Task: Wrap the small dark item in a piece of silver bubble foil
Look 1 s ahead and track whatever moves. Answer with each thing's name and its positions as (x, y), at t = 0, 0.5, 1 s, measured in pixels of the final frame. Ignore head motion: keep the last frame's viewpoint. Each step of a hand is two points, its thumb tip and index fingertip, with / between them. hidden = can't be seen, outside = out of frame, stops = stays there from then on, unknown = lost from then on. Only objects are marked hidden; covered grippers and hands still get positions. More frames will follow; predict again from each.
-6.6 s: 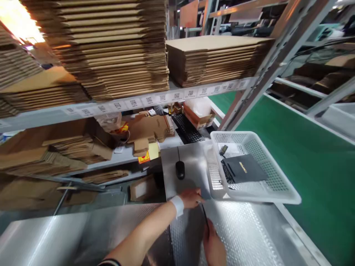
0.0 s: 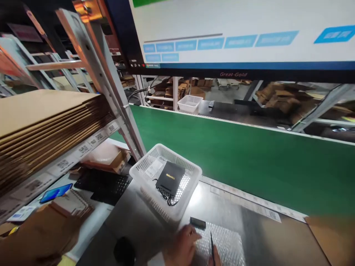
small dark rectangular item: (197, 222) (204, 222) (205, 221)
left hand: (194, 251)/(202, 240) (199, 225)/(208, 227) (198, 226)/(208, 228)

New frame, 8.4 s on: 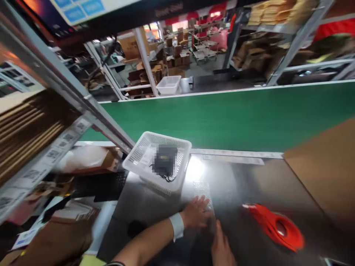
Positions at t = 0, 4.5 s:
left hand: (209, 230)/(213, 215) outside

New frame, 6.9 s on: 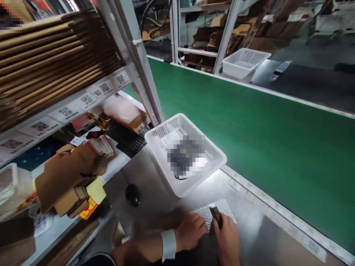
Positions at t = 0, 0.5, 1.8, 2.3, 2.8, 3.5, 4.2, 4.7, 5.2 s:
small dark rectangular item: (216, 216) (220, 221) (218, 222) (210, 220) (206, 216) (222, 219) (207, 221) (192, 227) (189, 232)
silver bubble foil: (204, 219) (206, 224) (170, 225) (168, 227) (165, 218) (194, 225) (187, 226) (180, 228) (174, 229)
left hand: (203, 236)/(204, 233) (220, 223)/(228, 198) (213, 224)/(211, 211) (209, 215)/(207, 211) (200, 219)/(194, 203) (187, 258)/(192, 231) (185, 250)/(191, 231) (172, 257)/(180, 239) (160, 253)/(164, 243)

